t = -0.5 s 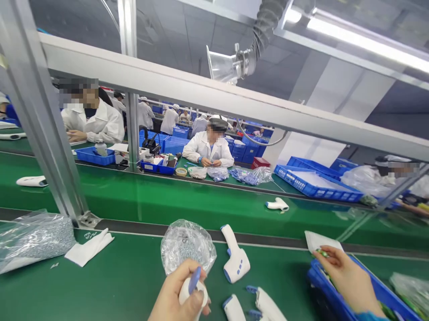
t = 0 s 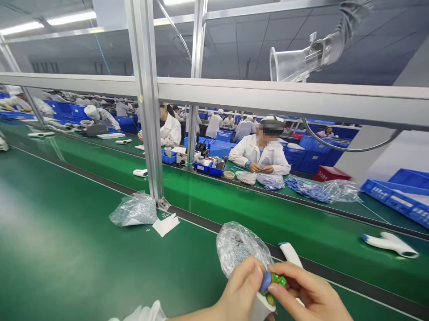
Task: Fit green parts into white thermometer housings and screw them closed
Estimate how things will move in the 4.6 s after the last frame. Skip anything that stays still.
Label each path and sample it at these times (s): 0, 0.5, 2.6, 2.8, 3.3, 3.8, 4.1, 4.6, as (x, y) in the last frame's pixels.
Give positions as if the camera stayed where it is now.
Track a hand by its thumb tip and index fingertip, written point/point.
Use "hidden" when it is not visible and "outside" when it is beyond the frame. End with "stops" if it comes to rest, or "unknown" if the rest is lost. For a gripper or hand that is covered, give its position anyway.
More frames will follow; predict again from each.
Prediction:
white thermometer housing: (260, 305) (253, 301) (368, 246) stops
pair of green batteries: (277, 283) (264, 285) hidden hidden hidden hidden hidden hidden
pair of green batteries: hidden hidden hidden (407, 314) (294, 295) (297, 302) (308, 309) (293, 295)
left hand: (260, 264)/(266, 282) (246, 246)/(260, 266) (307, 313)/(296, 320) (307, 296)/(293, 303) (282, 276)/(278, 286) (283, 279)/(281, 286) (285, 284)/(283, 288) (278, 279)/(276, 281)
right hand: (282, 279)/(278, 259) (273, 283)/(265, 249) outside (397, 318)/(389, 291) (290, 293)/(284, 285) (296, 303)/(288, 289) (296, 299)/(285, 285) (299, 294)/(295, 284)

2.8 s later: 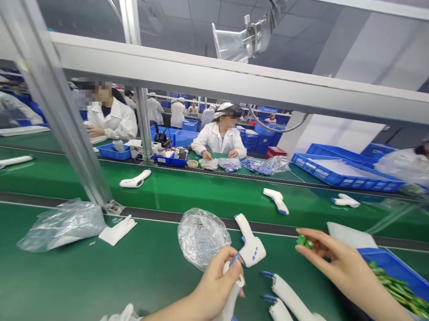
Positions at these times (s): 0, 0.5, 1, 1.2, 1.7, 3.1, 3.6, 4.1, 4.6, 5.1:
white thermometer housing: (232, 292) (206, 296) (202, 301) (201, 304) (194, 309) (236, 296) (298, 204) stops
white thermometer housing: (280, 311) hidden hidden hidden hidden hidden outside (273, 318) (252, 296) (238, 301)
pair of green batteries: (305, 242) (233, 260) (235, 265) (241, 268) (232, 261) hidden hidden hidden hidden hidden
pair of green batteries: hidden hidden hidden hidden hidden hidden hidden hidden (341, 254) (255, 263)
left hand: (241, 258)/(237, 265) (223, 249)/(226, 256) (223, 251)/(228, 255) (224, 255)/(228, 257) (219, 253)/(223, 253) (228, 242)/(233, 233) (267, 311)/(285, 306) outside/(298, 318) (264, 262)/(257, 274) (245, 245)/(248, 261)
right hand: (300, 247)/(297, 230) (230, 260)/(225, 255) (234, 267)/(229, 257) (233, 264)/(226, 255) (236, 258)/(233, 251) (237, 284)/(237, 262) (290, 214)/(289, 215) (358, 268)/(376, 282) (329, 251)/(336, 258) (247, 264)/(246, 269)

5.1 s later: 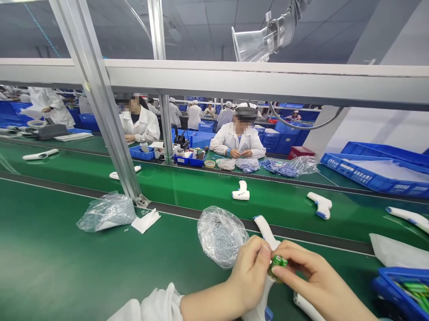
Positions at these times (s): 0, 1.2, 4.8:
white thermometer housing: (260, 299) (255, 295) (356, 212)
white thermometer housing: (308, 309) (308, 309) (255, 290)
pair of green batteries: (278, 263) (273, 281) hidden
left hand: (266, 243)/(270, 261) (249, 239)/(267, 246) (254, 218)/(259, 229)
right hand: (269, 262)/(268, 267) (273, 240)/(261, 227) unknown

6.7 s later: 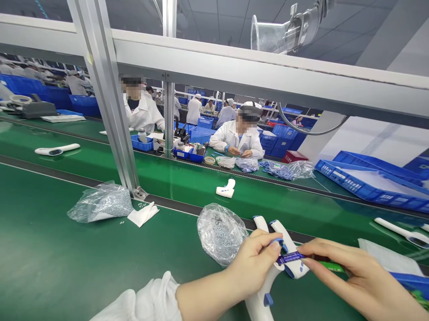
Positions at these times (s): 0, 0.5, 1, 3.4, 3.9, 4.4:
white thermometer housing: (262, 291) (266, 287) (267, 286) (239, 303) stops
white thermometer housing: (287, 243) (287, 243) (287, 243) hidden (289, 313) (289, 313)
purple and green battery pair: (303, 259) (290, 260) (282, 251) hidden hidden hidden
right hand: (302, 256)/(292, 255) (285, 264)/(282, 251) (289, 253)/(285, 248) unknown

